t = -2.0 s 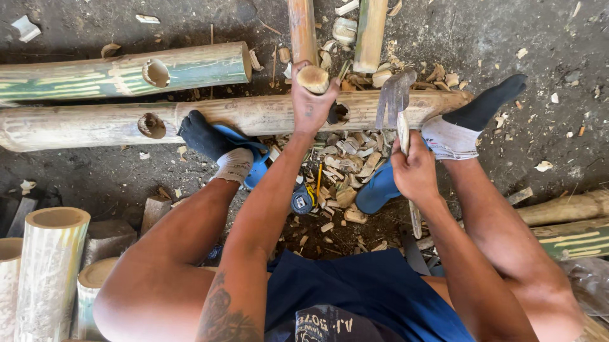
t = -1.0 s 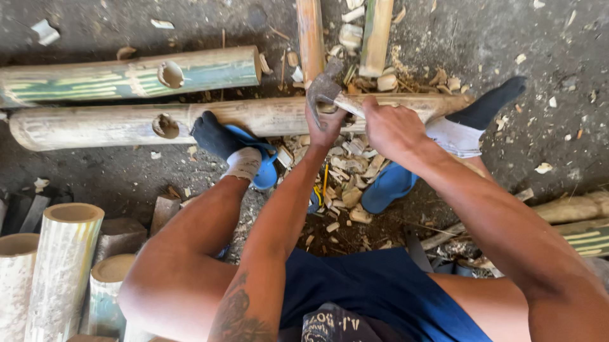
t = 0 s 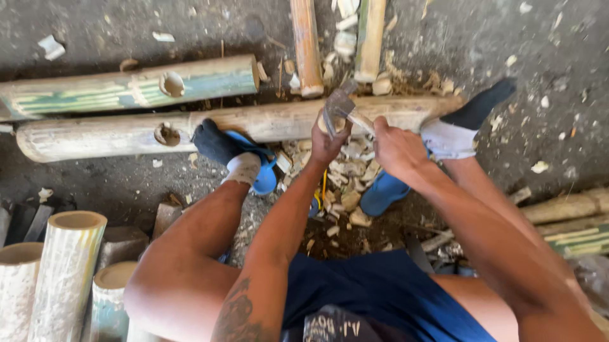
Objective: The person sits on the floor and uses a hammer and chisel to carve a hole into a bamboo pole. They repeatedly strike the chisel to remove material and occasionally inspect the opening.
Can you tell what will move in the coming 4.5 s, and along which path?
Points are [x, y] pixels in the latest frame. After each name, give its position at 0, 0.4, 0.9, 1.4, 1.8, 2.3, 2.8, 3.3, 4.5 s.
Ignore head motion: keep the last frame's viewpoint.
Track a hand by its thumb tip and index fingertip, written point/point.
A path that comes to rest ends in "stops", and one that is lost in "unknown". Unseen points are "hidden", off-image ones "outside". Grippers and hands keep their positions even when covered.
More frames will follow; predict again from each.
claw hammer with wooden handle: [362, 122] [358, 136] [366, 138] [372, 96] [379, 90] [380, 97] [396, 103] [390, 79] [420, 119]
chisel with round wooden handle: [328, 126] [328, 132] [332, 130] [332, 127] [338, 98] [336, 121] [348, 100] [318, 128] [342, 103]
left hand: [351, 123]/[340, 107] [352, 129]/[341, 114] [346, 128]/[342, 118] [353, 126]/[341, 118] [357, 93]/[345, 90] [358, 116]/[339, 102] [365, 99]/[344, 81] [338, 134]/[324, 116] [361, 112]/[346, 89]
right hand: [378, 138]/[383, 123] [377, 149]/[383, 136] [378, 145]/[383, 133] [376, 112]/[382, 105] [379, 107]/[385, 103] [378, 108]/[384, 106] [392, 107]/[392, 108] [387, 97]/[390, 89] [415, 138]/[419, 133]

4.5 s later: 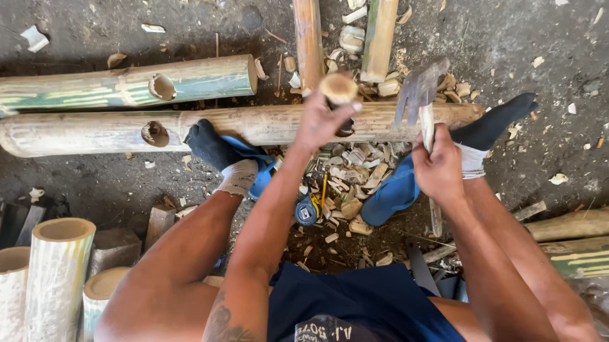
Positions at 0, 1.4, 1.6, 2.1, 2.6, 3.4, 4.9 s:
claw hammer with wooden handle: [426, 122] [374, 114] [392, 112] [397, 132] [408, 129] [410, 128] [422, 183]
chisel with round wooden handle: [340, 99] [343, 116] [343, 121] [346, 116] [349, 111] [340, 131] [357, 153]
left hand: [360, 110]/[345, 83] [365, 117]/[357, 99] [363, 120]/[357, 107] [359, 122]/[356, 113] [360, 102]/[360, 91] [351, 139]/[351, 124] [363, 175]/[380, 152]
right hand: [419, 142]/[424, 137] [397, 135]/[400, 114] [405, 143]/[415, 126] [399, 150]/[410, 135] [408, 148]/[416, 134] [411, 155]/[421, 140] [408, 188]/[419, 178]

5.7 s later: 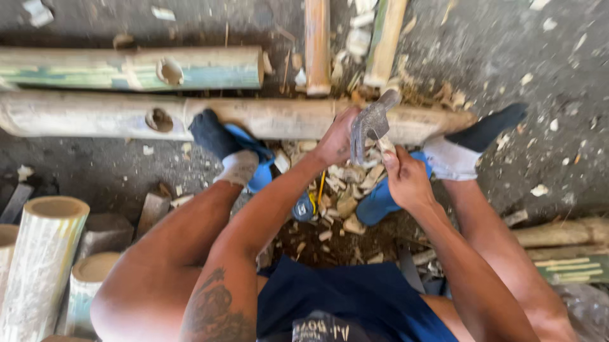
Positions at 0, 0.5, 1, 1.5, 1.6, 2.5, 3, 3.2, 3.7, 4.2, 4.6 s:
claw hammer with wooden handle: [384, 144] [381, 166] [433, 163] [412, 174] [415, 177] [432, 190] [487, 201] [385, 138] [390, 138] [407, 140] [450, 144]
chisel with round wooden handle: [350, 131] [347, 149] [366, 149] [359, 146] [360, 147] [350, 131] [352, 127] [348, 124] [351, 124] [362, 132] [379, 144]
left hand: [371, 146]/[369, 120] [359, 151]/[361, 126] [376, 179]/[400, 152] [359, 176]/[384, 148] [358, 177]/[385, 150] [357, 158]/[371, 129] [360, 149]/[371, 120] [365, 142]/[373, 111] [369, 143]/[377, 112] [371, 141]/[377, 124] [385, 158]/[396, 133]
right hand: [387, 151]/[390, 151] [383, 161]/[383, 163] [432, 175]/[417, 177] [411, 182]/[405, 186] [412, 185]/[407, 184] [400, 181]/[407, 179] [410, 161]/[411, 161] [387, 146]/[391, 152] [389, 152]/[390, 151] [406, 149]/[402, 152] [448, 153]/[440, 160]

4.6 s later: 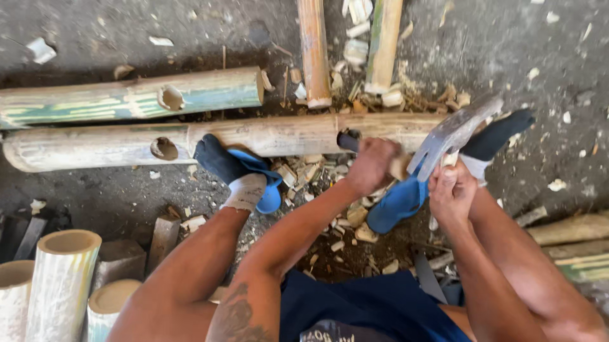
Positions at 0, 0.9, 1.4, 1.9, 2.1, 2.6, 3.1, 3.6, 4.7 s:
claw hammer with wooden handle: [450, 158] [399, 202] [390, 229] [389, 226] [383, 240] [393, 202] [382, 229] [389, 202] [384, 176]
chisel with round wooden handle: [377, 157] [349, 172] [349, 169] [353, 166] [353, 165] [353, 161] [349, 167] [348, 159] [343, 145]
left hand: [384, 170]/[394, 145] [340, 180]/[363, 179] [338, 187]/[360, 178] [346, 183]/[367, 173] [348, 179]/[368, 172] [346, 174]/[368, 171] [338, 177]/[360, 171] [345, 175]/[362, 160] [343, 160]/[364, 137]
right hand: [448, 168]/[440, 174] [397, 214]/[417, 210] [379, 243]/[398, 229] [376, 231]/[393, 216] [376, 250]/[392, 231] [381, 224]/[401, 212] [371, 243]/[395, 228] [374, 218]/[399, 209] [373, 192]/[395, 193]

